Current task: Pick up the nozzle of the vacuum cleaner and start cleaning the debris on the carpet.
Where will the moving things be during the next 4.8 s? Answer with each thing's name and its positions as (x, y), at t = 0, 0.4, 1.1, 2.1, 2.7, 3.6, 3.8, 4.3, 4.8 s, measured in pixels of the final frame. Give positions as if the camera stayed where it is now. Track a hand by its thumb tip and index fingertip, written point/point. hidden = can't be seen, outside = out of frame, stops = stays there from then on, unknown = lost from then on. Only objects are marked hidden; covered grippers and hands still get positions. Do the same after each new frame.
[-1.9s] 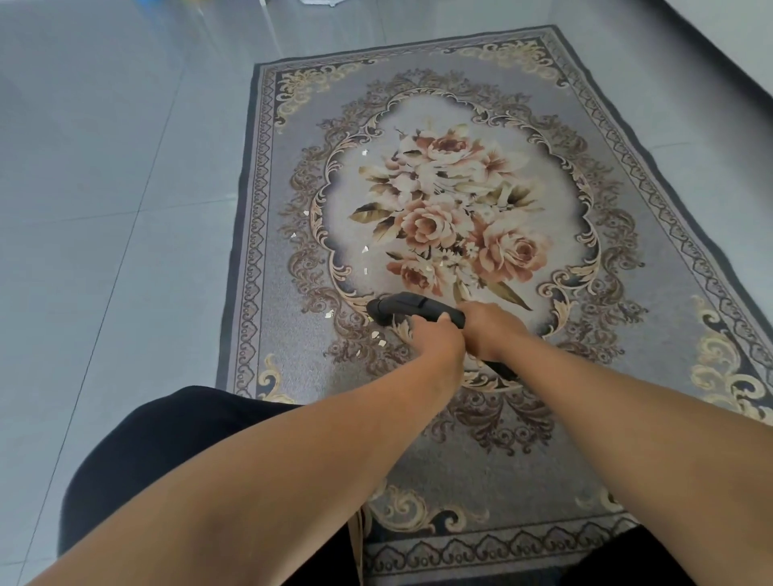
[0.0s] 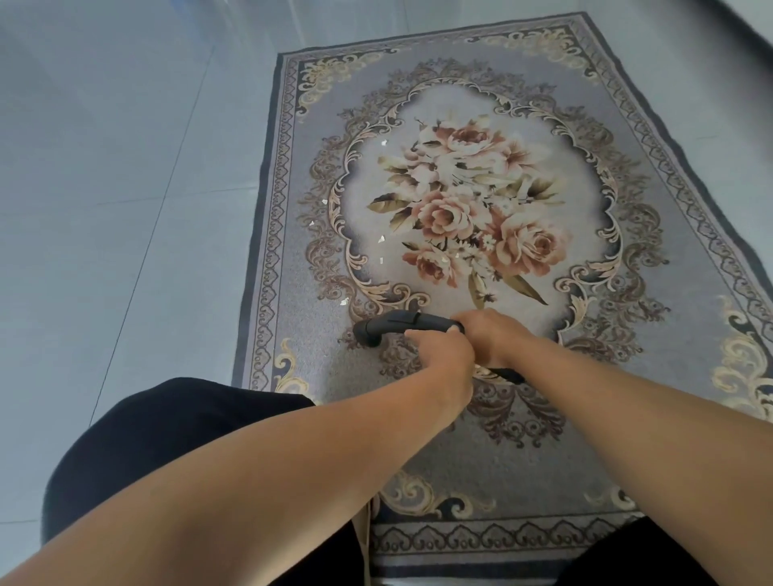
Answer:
black vacuum nozzle with grey hose: (425, 321) (387, 289) (391, 339) (372, 351) (470, 335) (517, 327) (505, 318) (514, 310) (492, 313)
left hand: (447, 330)/(409, 333) (400, 298)/(379, 298) (413, 342)/(388, 346) (384, 351)/(359, 357) (445, 328)/(461, 346) (499, 319)/(503, 336) (485, 309)/(488, 327) (503, 303)/(501, 314) (488, 301)/(492, 324)
right hand: (454, 338)/(448, 338) (399, 302)/(404, 299) (409, 348)/(414, 347) (382, 364)/(390, 360) (473, 352)/(487, 342) (518, 345)/(541, 344) (503, 334)/(527, 332) (514, 325)/(536, 319) (487, 326)/(516, 322)

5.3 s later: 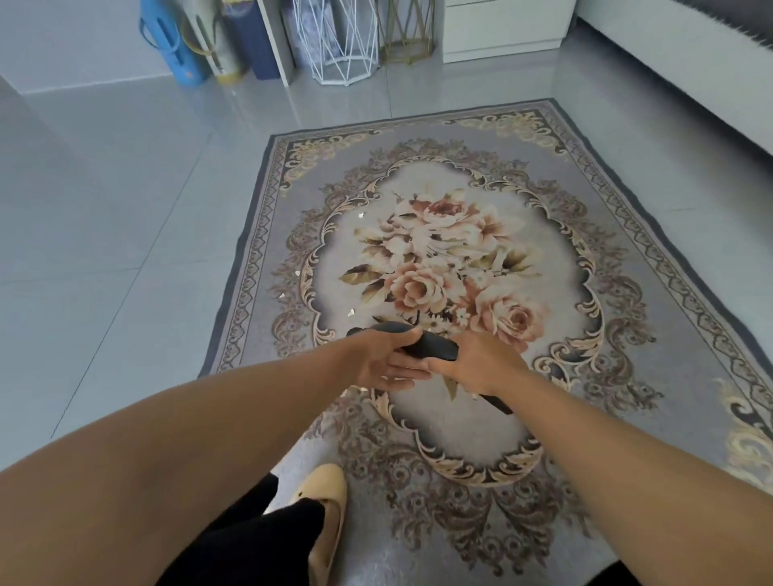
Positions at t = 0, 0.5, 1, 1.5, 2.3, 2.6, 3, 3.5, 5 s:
black vacuum nozzle with grey hose: (428, 346) (406, 335) (394, 314) (385, 300) (430, 363) (439, 370) (430, 348) (448, 344) (538, 359)
left hand: (424, 332)/(424, 354) (388, 323)/(402, 336) (383, 304)/(398, 319) (373, 290)/(393, 301) (423, 356)/(443, 376) (433, 363)/(456, 385) (424, 340)/(443, 360) (437, 330)/(460, 348) (531, 345)/(545, 377)
right hand: (424, 358)/(454, 362) (396, 340)/(422, 352) (380, 323)/(411, 334) (372, 307)/(401, 321) (421, 377)/(446, 380) (436, 383)/(458, 385) (422, 359)/(448, 366) (436, 352)/(465, 367) (524, 368)/(554, 390)

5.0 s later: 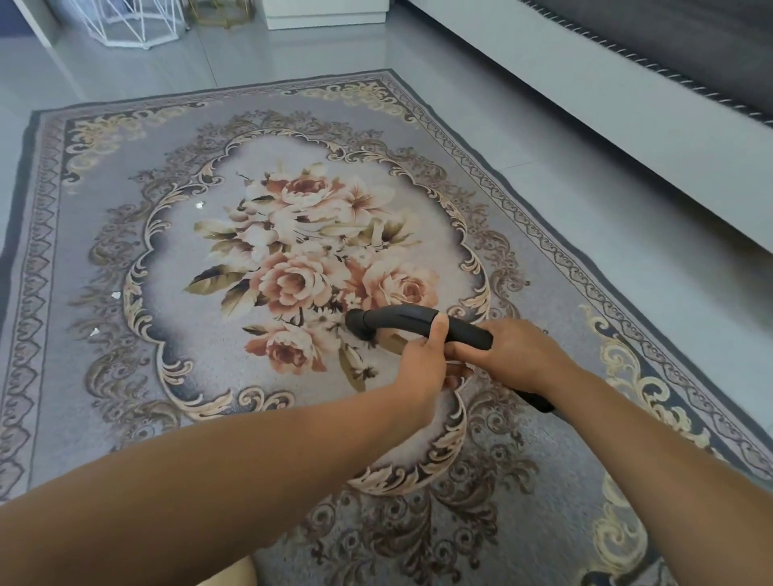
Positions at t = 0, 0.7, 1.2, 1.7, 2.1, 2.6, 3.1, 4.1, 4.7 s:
black vacuum nozzle with grey hose: (452, 329) (325, 272) (171, 302) (95, 300) (113, 260) (194, 223) (216, 169) (283, 183) (284, 186)
left hand: (441, 315)/(462, 346) (308, 263)/(328, 274) (155, 291)/(187, 302) (70, 282)/(108, 302) (105, 253)/(117, 271) (186, 217)/(201, 226) (210, 165)/(222, 175) (278, 168)/(285, 195) (282, 182)/(290, 196)
right hand: (441, 343)/(475, 359) (310, 279)/(346, 284) (154, 305)/(201, 325) (75, 304)/(133, 312) (105, 264)/(145, 284) (186, 225)/(224, 243) (209, 172)/(236, 192) (276, 188)/(299, 207) (280, 189)/(298, 211)

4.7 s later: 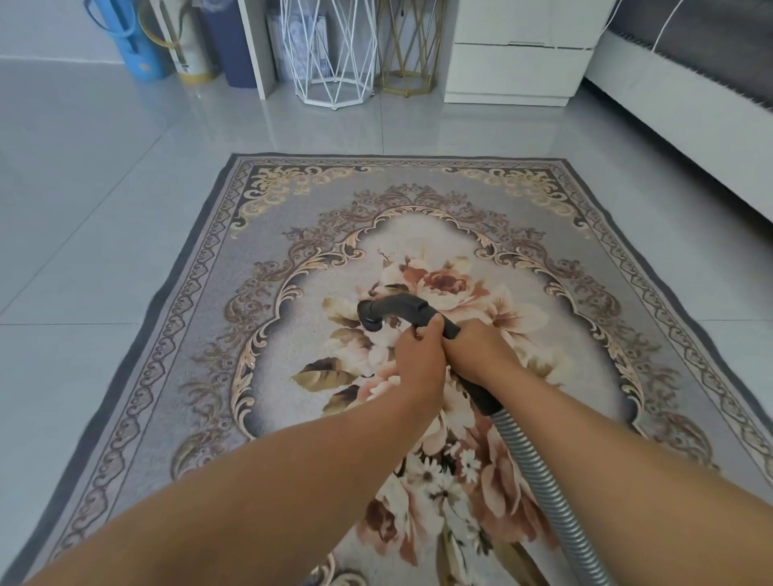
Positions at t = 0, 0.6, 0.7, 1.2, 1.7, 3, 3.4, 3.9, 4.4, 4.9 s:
black vacuum nozzle with grey hose: (437, 321) (505, 379) (507, 385) (436, 341) (481, 364) outside (570, 449) outside outside hidden
left hand: (437, 318)/(438, 328) (512, 381)/(512, 393) (517, 390)/(513, 402) (441, 338)/(433, 347) (487, 365)/(483, 376) outside (570, 441)/(564, 446) outside outside unknown
right hand: (432, 326)/(445, 356) (498, 392)/(524, 426) (499, 398)/(521, 431) (435, 345)/(441, 377) (471, 374)/(492, 404) outside (562, 454)/(581, 486) outside outside unknown

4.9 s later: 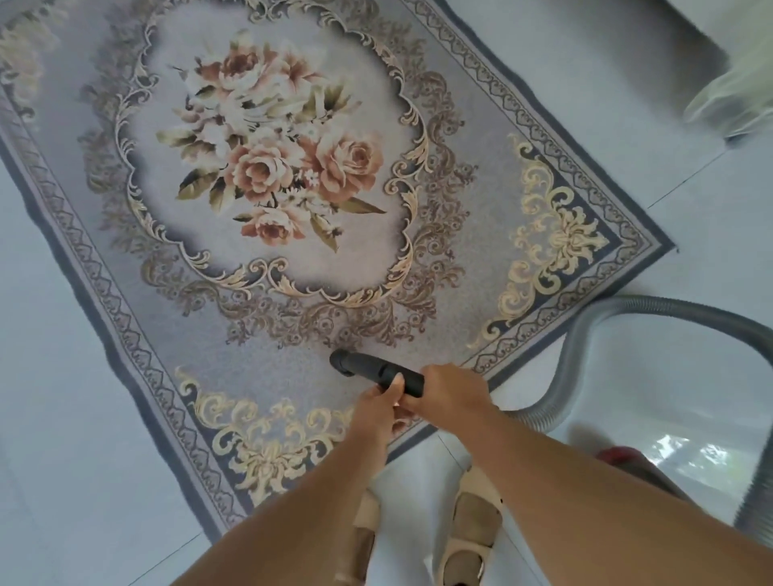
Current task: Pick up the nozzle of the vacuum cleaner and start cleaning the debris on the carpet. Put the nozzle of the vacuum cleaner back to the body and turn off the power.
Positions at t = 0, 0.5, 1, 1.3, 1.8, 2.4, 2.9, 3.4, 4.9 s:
black vacuum nozzle with grey hose: (403, 379) (421, 381) (347, 319) (379, 372) (420, 292) outside outside outside outside
left hand: (403, 380)/(414, 390) (416, 372)/(420, 387) (351, 303)/(344, 319) (383, 352)/(374, 362) (444, 299)/(407, 282) outside outside outside outside
right hand: (395, 385)/(427, 388) (416, 388)/(441, 389) (349, 326)/(357, 332) (377, 383)/(397, 379) (430, 371)/(450, 342) outside outside outside outside

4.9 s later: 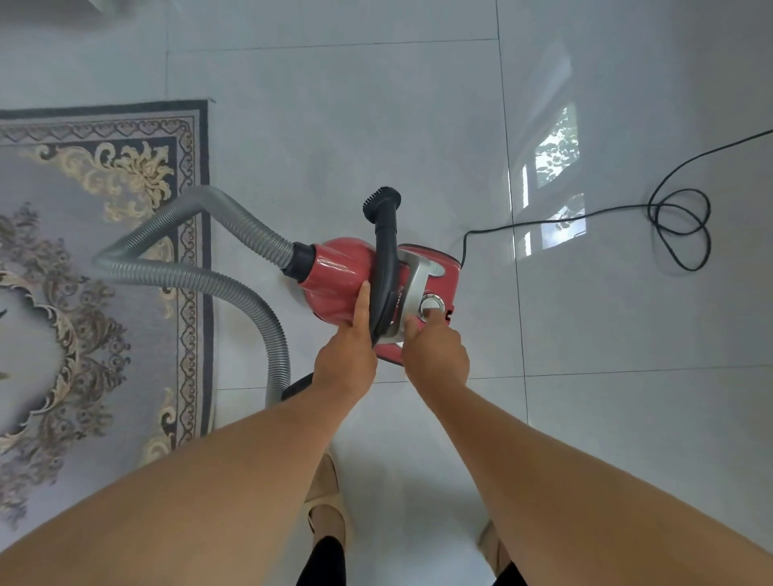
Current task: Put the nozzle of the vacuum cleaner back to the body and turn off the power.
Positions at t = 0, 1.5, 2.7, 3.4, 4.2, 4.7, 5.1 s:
black vacuum nozzle with grey hose: (383, 296) (369, 301) (376, 299) (135, 429) outside hidden hidden
left hand: (367, 344)/(359, 280) (375, 355)/(359, 326) (402, 346)/(376, 330) unknown
right hand: (413, 314)/(423, 318) (394, 315)/(401, 314) (461, 379)/(452, 364) (176, 337)/(177, 321) outside (433, 303)/(424, 317) outside

